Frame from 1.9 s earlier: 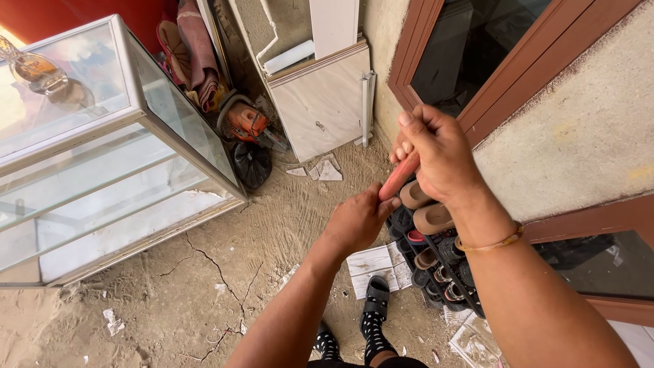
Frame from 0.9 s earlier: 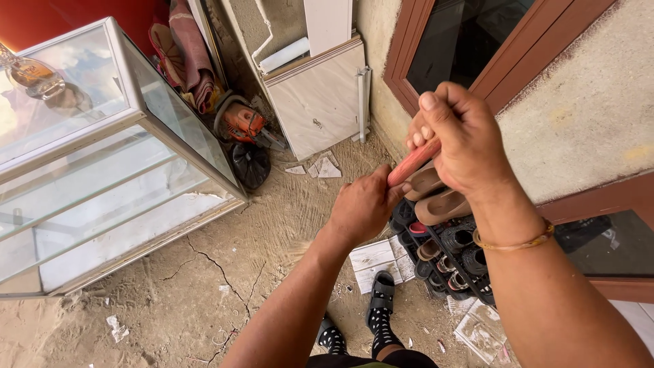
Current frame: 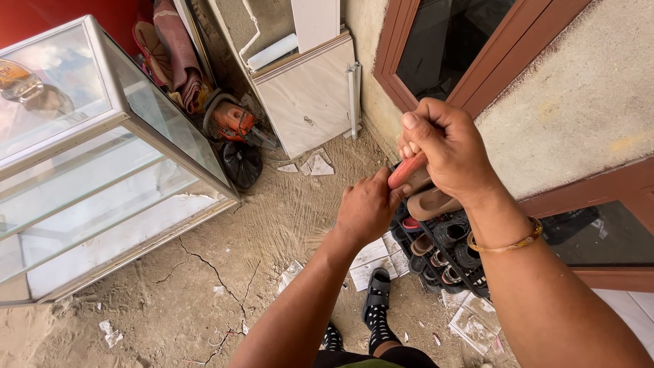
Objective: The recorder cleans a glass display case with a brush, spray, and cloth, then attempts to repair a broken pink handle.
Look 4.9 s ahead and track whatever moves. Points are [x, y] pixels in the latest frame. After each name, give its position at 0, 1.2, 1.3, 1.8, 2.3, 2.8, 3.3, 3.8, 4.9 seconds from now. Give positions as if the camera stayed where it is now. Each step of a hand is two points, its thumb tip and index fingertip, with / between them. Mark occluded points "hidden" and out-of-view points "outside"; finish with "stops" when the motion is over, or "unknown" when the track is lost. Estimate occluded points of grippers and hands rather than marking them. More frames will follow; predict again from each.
broom with red handle: [404, 172] [390, 188] [390, 185] [392, 168] [384, 181] [375, 183] [382, 170] [371, 166] [324, 163]
left hand: [410, 190]/[389, 186] [401, 198]/[395, 185] [400, 196]/[394, 180] [404, 181]/[389, 181] [397, 193]/[389, 180] [386, 194]/[376, 184] [397, 179]/[382, 174] [379, 182]/[356, 185] [334, 178]/[318, 182]
right hand: [407, 117]/[417, 138] [381, 144]/[393, 163] [383, 139]/[392, 158] [383, 112]/[396, 135] [370, 134]/[382, 153] [365, 143]/[375, 158] [366, 125]/[381, 144] [368, 113]/[377, 133] [309, 116]/[318, 134]

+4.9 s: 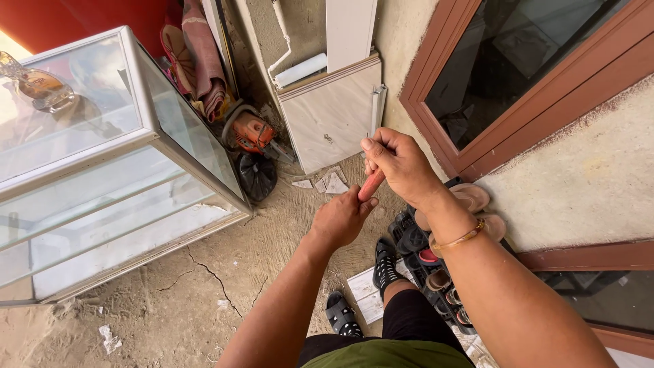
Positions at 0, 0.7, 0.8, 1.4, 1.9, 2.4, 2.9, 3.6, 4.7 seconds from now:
broom with red handle: [370, 186] [365, 184] [366, 182] [364, 181] [364, 179] [361, 179] [362, 179] [360, 177] [377, 184]
right hand: [365, 141]/[371, 159] [356, 137]/[365, 157] [356, 138]/[365, 157] [353, 135]/[364, 155] [354, 134]/[363, 154] [353, 133]/[362, 153] [351, 134]/[363, 154] [354, 128]/[356, 145] [371, 136]/[379, 154]

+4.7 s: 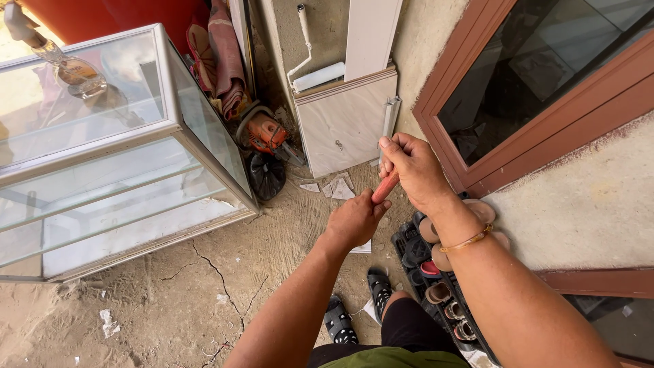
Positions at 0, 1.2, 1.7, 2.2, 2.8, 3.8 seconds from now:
broom with red handle: [384, 188] [454, 191] [383, 257] [313, 276] [259, 283] [204, 210]
left hand: [389, 203]/[370, 207] [461, 198]/[441, 194] [390, 263]/[371, 267] [327, 268]/[315, 260] [285, 272]/[268, 276] [223, 202]/[213, 203]
right hand: [383, 141]/[389, 159] [456, 133]/[466, 159] [379, 221]/[390, 237] [293, 268]/[311, 272] [211, 268]/[239, 272] [164, 198]/[193, 201]

